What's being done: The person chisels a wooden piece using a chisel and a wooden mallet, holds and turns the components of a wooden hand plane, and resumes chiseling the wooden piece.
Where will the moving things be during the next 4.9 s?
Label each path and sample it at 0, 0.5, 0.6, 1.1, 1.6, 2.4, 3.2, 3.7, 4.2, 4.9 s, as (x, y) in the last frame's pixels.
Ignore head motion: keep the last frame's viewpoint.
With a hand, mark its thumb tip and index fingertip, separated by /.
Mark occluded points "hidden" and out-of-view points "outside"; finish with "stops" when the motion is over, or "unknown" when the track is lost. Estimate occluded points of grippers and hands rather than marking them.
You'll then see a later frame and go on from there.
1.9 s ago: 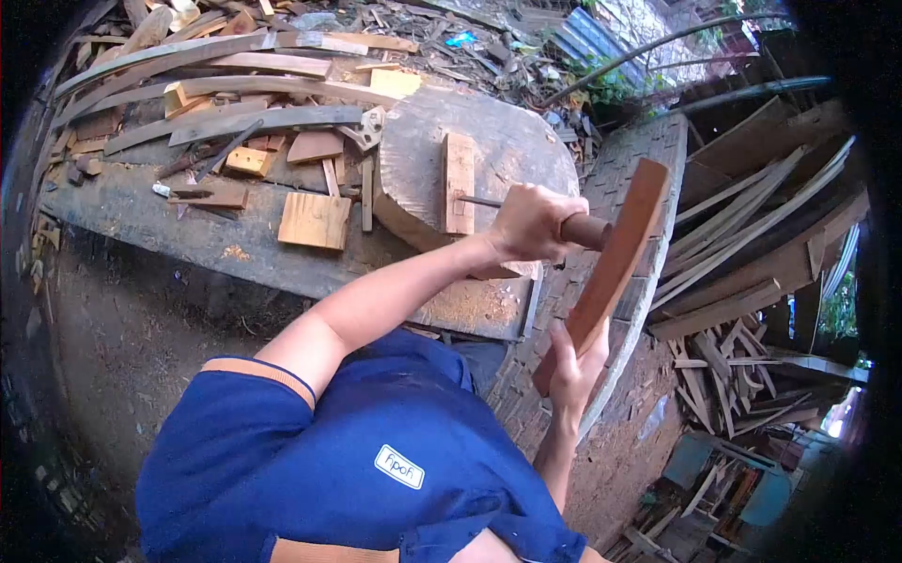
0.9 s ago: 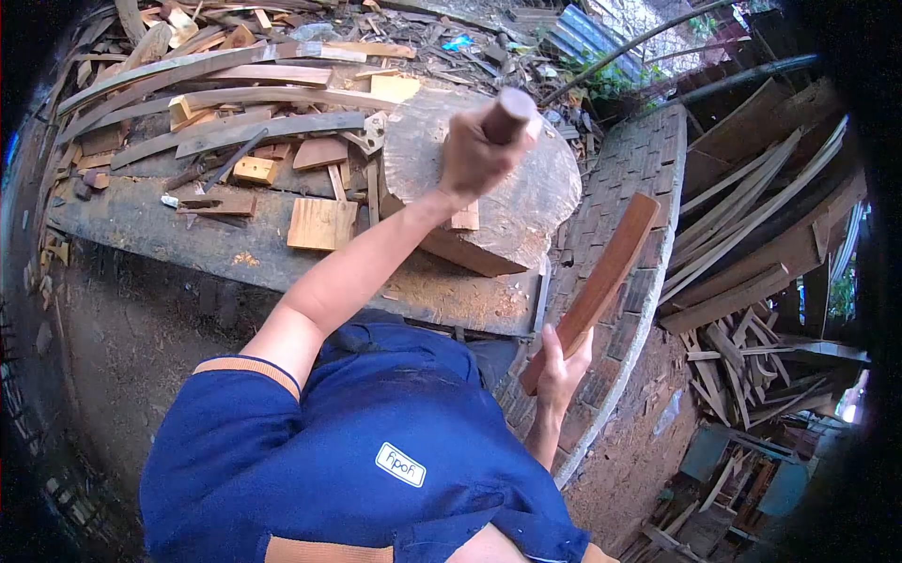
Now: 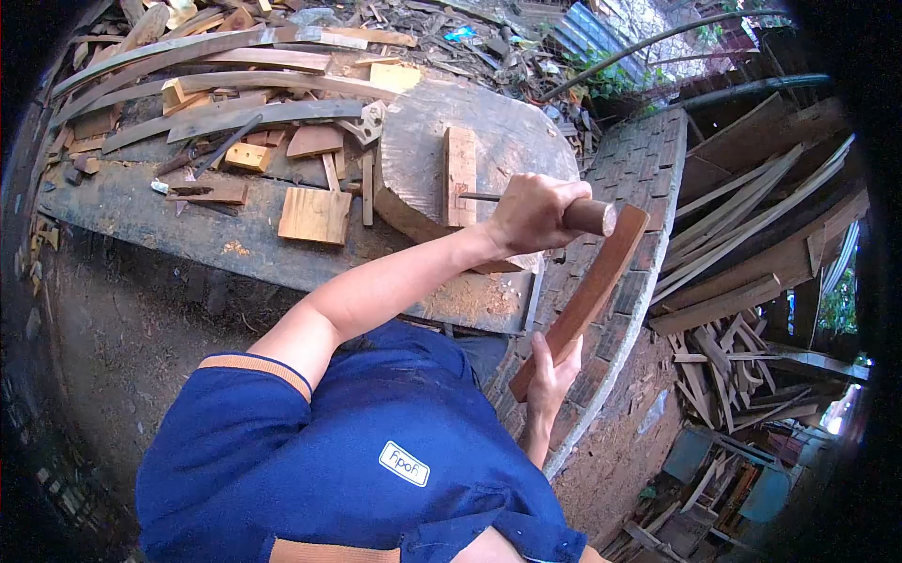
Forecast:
chisel with round wooden handle: (575, 214) (575, 210) (575, 213) (568, 223) (558, 230) (469, 149) (589, 212) (583, 289) (584, 282) (583, 278)
long reddish wooden mallet bar: (588, 301) (611, 289) (691, 310) (720, 376) (591, 269) (588, 292) (608, 315) (608, 324) (750, 458) (787, 439)
rectangular wooden block with mortise: (459, 176) (459, 176) (459, 176) (459, 176) (459, 176) (461, 187) (499, 186) stops
left hand: (581, 229)/(583, 205) (584, 223)/(582, 202) (583, 227)/(580, 206) (572, 235)/(577, 216) (567, 240)/(572, 220) (482, 167)/(461, 131) (608, 238)/(602, 220) (587, 302)/(592, 280) (590, 290)/(595, 274) (585, 284)/(593, 270)
right hand: (541, 331)/(559, 330) (556, 327)/(576, 316) (614, 333)/(636, 317) (621, 341)/(638, 317) (540, 325)/(565, 299) (546, 326)/(561, 322) (571, 330)/(577, 332) (569, 340)/(579, 338) (712, 496)/(716, 483) (752, 496)/(756, 489)

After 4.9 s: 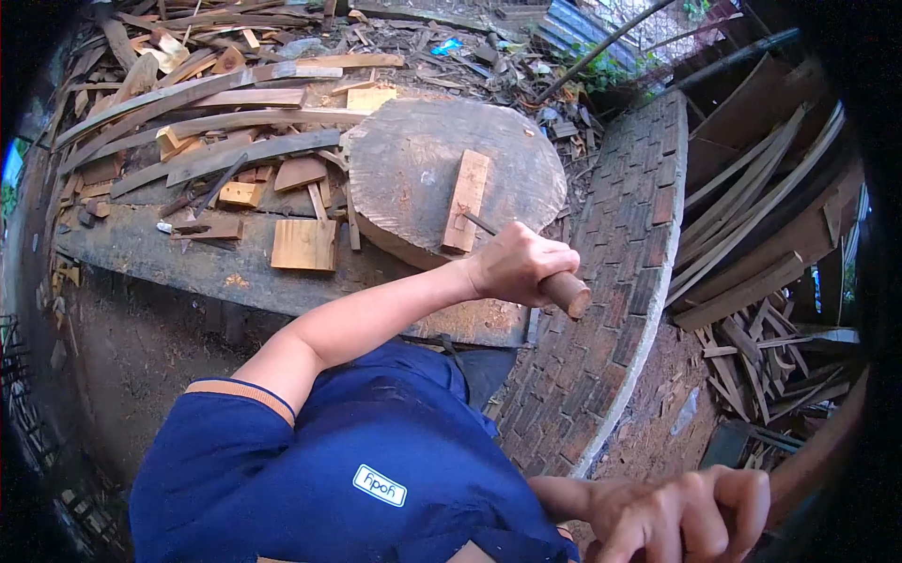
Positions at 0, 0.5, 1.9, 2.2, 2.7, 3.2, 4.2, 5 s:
chisel with round wooden handle: (554, 284) (561, 283) (553, 239) (557, 241) (553, 267) (501, 193) (490, 147) (499, 148)
long reddish wooden mallet bar: (789, 486) (733, 420) (715, 381) (667, 301) (619, 298) (610, 315) (594, 310) (591, 294)
left hand: (558, 290)/(562, 273) (565, 295)/(570, 274) (559, 260)/(555, 238) (566, 265)/(557, 240) (560, 284)/(553, 262) (547, 203)/(527, 209) (521, 162)/(514, 156) (527, 163)/(520, 157)
right hand: (729, 562)/(734, 556) (695, 485)/(687, 437) (615, 375)/(652, 334) (561, 360)/(605, 328) (543, 343)/(581, 317) (536, 360)/(568, 338) (529, 353)/(563, 330) (528, 339)/(562, 316)

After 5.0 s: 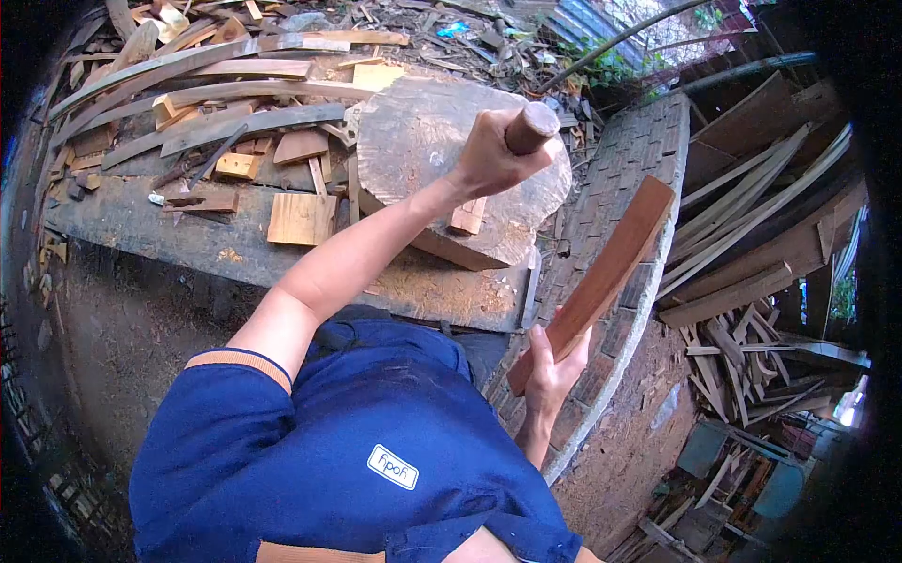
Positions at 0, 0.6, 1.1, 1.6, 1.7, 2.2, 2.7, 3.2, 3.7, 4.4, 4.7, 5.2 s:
chisel with round wooden handle: (521, 135) (571, 232) (560, 251) (515, 180) (503, 137) (497, 126) (503, 129) (547, 163) (571, 236) (539, 289) (528, 178) (510, 127)
long reddish wooden mallet bar: (599, 286) (680, 307) (619, 287) (601, 301) (602, 303) (589, 299) (583, 289) (725, 325) (607, 266) (613, 302) (620, 312) (592, 307)
left hand: (549, 153)/(542, 146) (572, 248)/(570, 228) (568, 265)/(562, 244) (540, 183)/(534, 180) (540, 137)/(527, 132) (534, 137)/(519, 138) (536, 142)/(521, 141) (571, 182)/(574, 164) (573, 253)/(573, 233) (548, 295)/(546, 277) (560, 191)/(551, 189) (548, 140)/(534, 136)
right hand: (538, 326)/(569, 305) (604, 333)/(619, 311) (553, 328)/(577, 309) (540, 338)/(567, 319) (543, 338)/(567, 320) (534, 334)/(558, 318) (533, 323)/(555, 319) (625, 301)/(654, 276) (560, 323)/(592, 292) (553, 336)/(575, 317) (552, 344)/(582, 325) (531, 343)/(561, 323)

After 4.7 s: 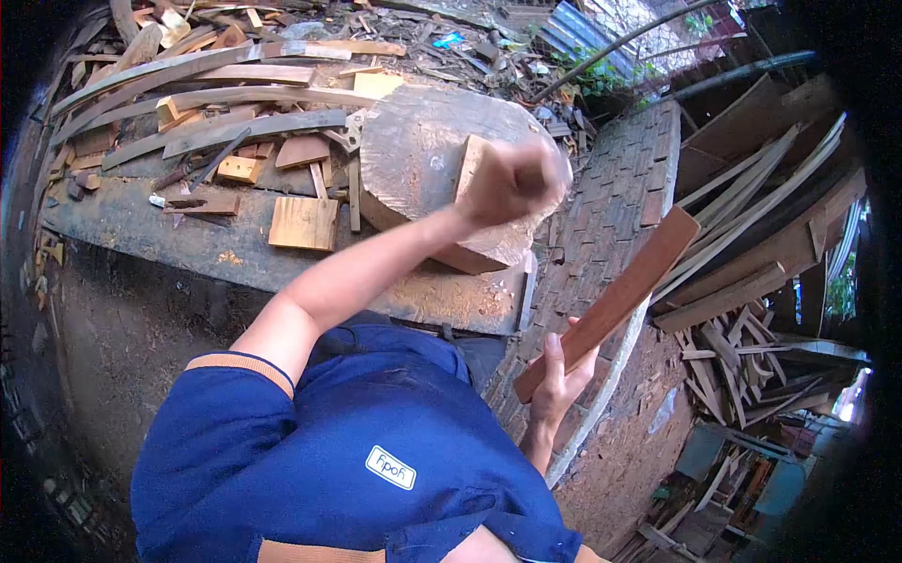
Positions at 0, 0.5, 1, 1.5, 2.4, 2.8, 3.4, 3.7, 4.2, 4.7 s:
chisel with round wooden handle: (528, 176) (510, 129) (513, 133) (522, 137) (569, 221) (542, 281) (507, 124) (507, 132) (513, 132) (554, 189)
long reddish wooden mallet bar: (617, 304) (591, 299) (584, 299) (587, 286) (597, 255) (601, 280) (596, 291) (585, 288) (586, 275) (617, 240)
left hand: (558, 188)/(549, 185) (547, 140)/(533, 137) (545, 145)/(529, 143) (551, 154)/(541, 149) (574, 237)/(572, 216) (549, 283)/(548, 269) (536, 143)/(528, 130) (536, 145)/(524, 140) (539, 145)/(529, 140) (570, 207)/(565, 182)
right hand: (553, 336)/(581, 319) (533, 335)/(561, 317) (527, 335)/(556, 318) (533, 324)/(558, 317) (545, 302)/(572, 290) (539, 318)/(569, 308) (530, 334)/(559, 324) (524, 332)/(553, 321) (524, 319)/(552, 309) (574, 283)/(606, 248)

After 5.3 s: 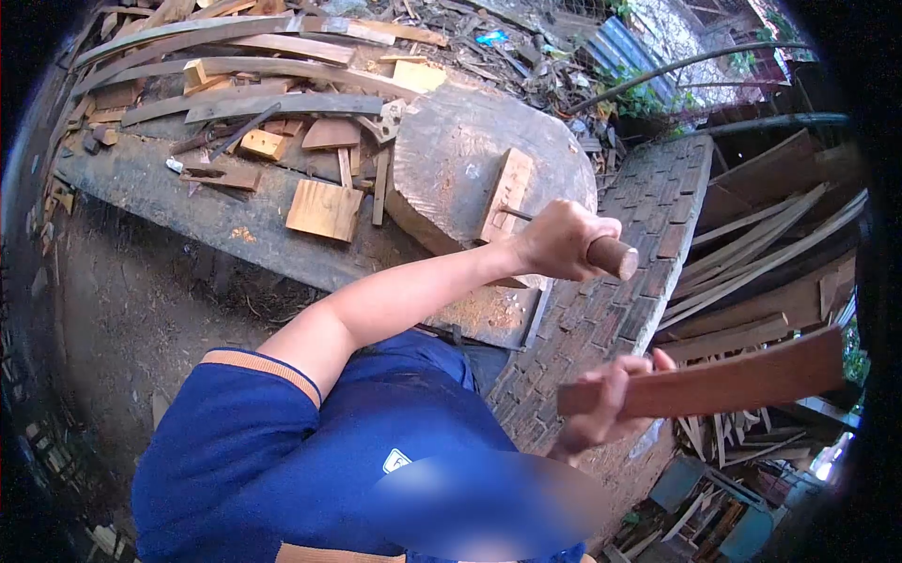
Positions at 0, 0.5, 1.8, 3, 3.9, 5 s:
chisel with round wooden handle: (599, 252) (559, 314) (558, 154) (582, 192) (611, 258) (576, 304)
long reddish wooden mallet bar: (705, 387) (626, 331) (615, 330) (715, 366) (686, 373) (634, 325)
left hand: (600, 270)/(606, 247) (568, 318)/(567, 304) (592, 172)/(576, 170) (614, 205)/(605, 199) (614, 273)/(616, 254) (583, 310)/(581, 292)
right hand: (617, 365)/(646, 348) (558, 364)/(593, 340) (553, 362)/(580, 345) (650, 389)/(653, 343) (611, 361)/(633, 344) (576, 351)/(604, 343)

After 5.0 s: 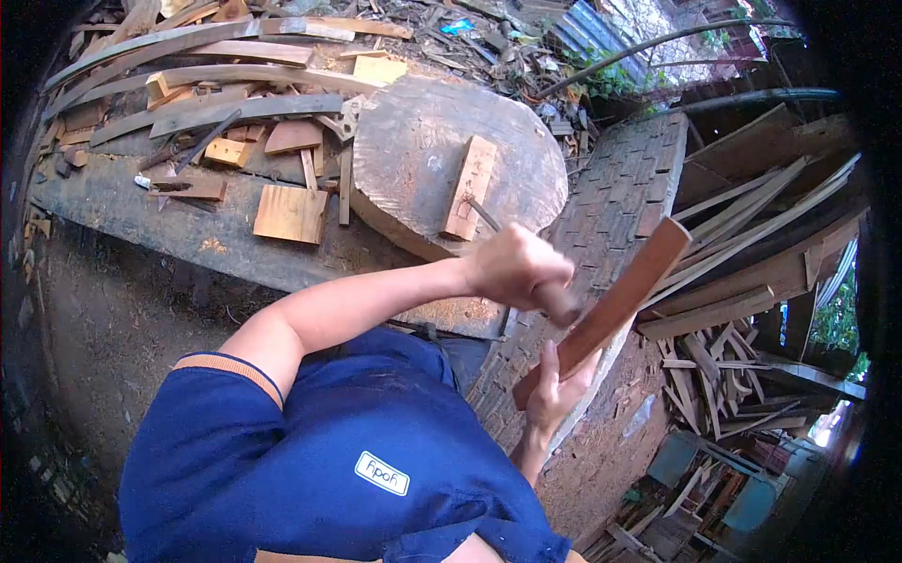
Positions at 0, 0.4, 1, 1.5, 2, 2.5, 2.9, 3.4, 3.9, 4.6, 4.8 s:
chisel with round wooden handle: (547, 294) (537, 274) (517, 140) (530, 145) (568, 244) (565, 267) (532, 281) (521, 131) (532, 142) (575, 259) (565, 266)
long reddish wooden mallet bar: (610, 311) (619, 343) (618, 342) (607, 315) (592, 269) (588, 307) (610, 341) (606, 339) (595, 319) (700, 387) (582, 291)
left hand: (554, 299)/(550, 281) (549, 279)/(542, 271) (553, 157)/(532, 162) (559, 167)/(548, 162) (578, 261)/(578, 240) (571, 286)/(565, 263) (550, 277)/(543, 275) (556, 150)/(536, 155) (562, 160)/(541, 163) (576, 274)/(576, 255) (570, 284)/(570, 264)
right hand: (551, 342)/(580, 332) (560, 360)/(589, 353) (557, 357)/(586, 344) (554, 335)/(581, 319) (550, 330)/(586, 298) (520, 349)/(554, 335) (540, 364)/(573, 347) (541, 362)/(569, 344) (530, 351)/(562, 330) (616, 370)/(651, 343) (527, 339)/(562, 330)

